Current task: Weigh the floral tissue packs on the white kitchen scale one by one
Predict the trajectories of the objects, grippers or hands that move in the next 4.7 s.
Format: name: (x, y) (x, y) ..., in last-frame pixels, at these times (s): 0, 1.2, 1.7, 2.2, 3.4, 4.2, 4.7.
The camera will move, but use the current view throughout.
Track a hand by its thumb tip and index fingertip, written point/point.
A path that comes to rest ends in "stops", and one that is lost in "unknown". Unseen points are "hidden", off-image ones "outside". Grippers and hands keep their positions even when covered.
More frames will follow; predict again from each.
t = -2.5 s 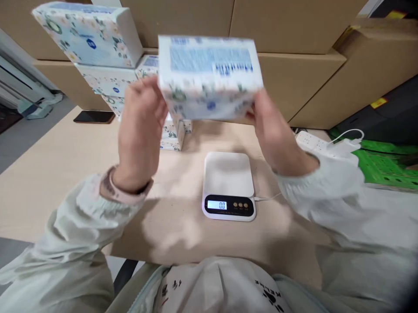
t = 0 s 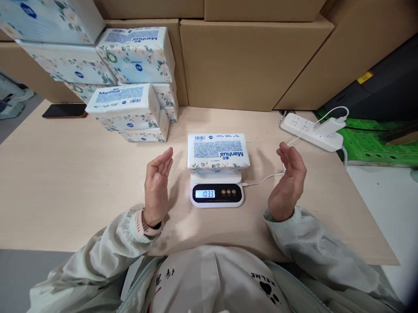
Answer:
floral tissue pack: (218, 154) (267, 117) stops
floral tissue pack: (124, 107) (124, 107) (124, 107) (180, 126) (218, 151) stops
right hand: (287, 178)/(291, 147) (274, 115)/(284, 107) unknown

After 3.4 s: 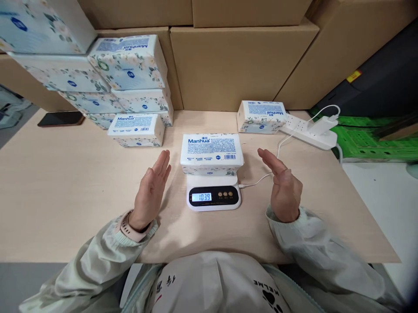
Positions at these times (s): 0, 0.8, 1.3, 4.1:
floral tissue pack: (137, 130) (137, 130) (137, 130) (213, 153)
left hand: (149, 164)/(169, 149) (152, 166)/(175, 153) (154, 166)/(177, 153) (180, 173)/(185, 144)
right hand: (287, 170)/(264, 152) (276, 174)/(252, 154) (271, 176)/(249, 156) (253, 173)/(243, 149)

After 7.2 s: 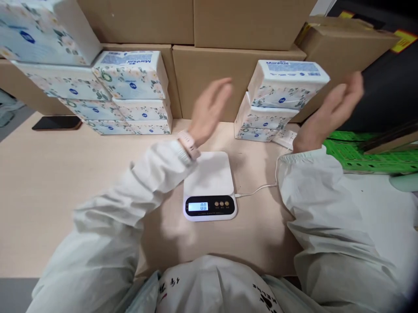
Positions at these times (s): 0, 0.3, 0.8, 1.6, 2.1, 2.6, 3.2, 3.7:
floral tissue pack: (132, 75) (132, 75) (132, 75) (206, 163) stops
left hand: (221, 83)/(225, 83) (82, 94)/(86, 88) (90, 88)/(99, 78) (167, 182)/(184, 159) (154, 177)/(167, 164) (153, 178)/(169, 167) stops
right hand: (346, 92)/(351, 65) (253, 74)/(237, 75) unknown

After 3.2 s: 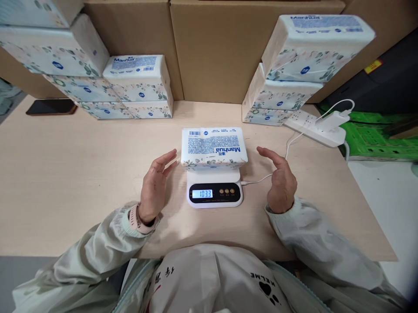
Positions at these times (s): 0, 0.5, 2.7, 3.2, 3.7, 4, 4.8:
floral tissue pack: (137, 78) (137, 78) (137, 78) (137, 78) (181, 95) (215, 146) (215, 148)
right hand: (275, 169)/(263, 150) (272, 172)/(258, 152) (274, 50)/(254, 41) (184, 63)/(182, 79) (225, 107)/(204, 87) (248, 175)/(238, 144) (290, 188)/(298, 153)

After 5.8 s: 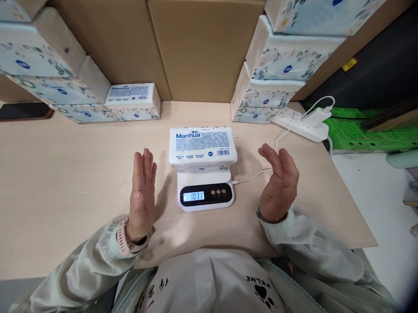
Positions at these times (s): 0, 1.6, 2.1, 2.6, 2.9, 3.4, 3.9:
floral tissue pack: (202, 149) (202, 149) (211, 148) (264, 127) stops
floral tissue pack: (133, 102) (133, 102) (133, 102) (133, 102) (139, 103) (146, 119) (148, 115)
left hand: (138, 189)/(140, 153) (138, 191)/(149, 154) (165, 139)/(202, 133) (229, 93)/(229, 100) (136, 73)/(134, 88) (130, 89)/(137, 101) (99, 104)/(137, 109)
right hand: (279, 187)/(283, 151) (276, 191)/(258, 149) (252, 165)/(243, 137) (302, 129)/(298, 118) (317, 138)/(318, 114) (186, 111)/(181, 122) (160, 103)/(156, 111)

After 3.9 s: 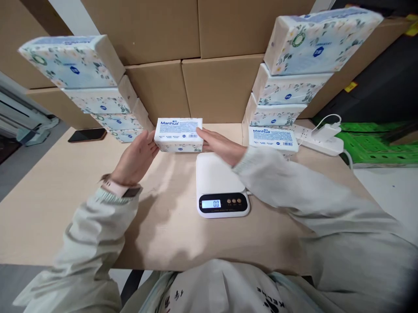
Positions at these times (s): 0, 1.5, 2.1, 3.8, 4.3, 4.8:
floral tissue pack: (179, 135) (282, 127) stops
floral tissue pack: (73, 62) (73, 62) (73, 62) (73, 62) (131, 97) (182, 127)
left hand: (149, 128)/(171, 130) (160, 169)/(181, 159) (161, 171)/(182, 161) (180, 93)/(189, 87) unknown

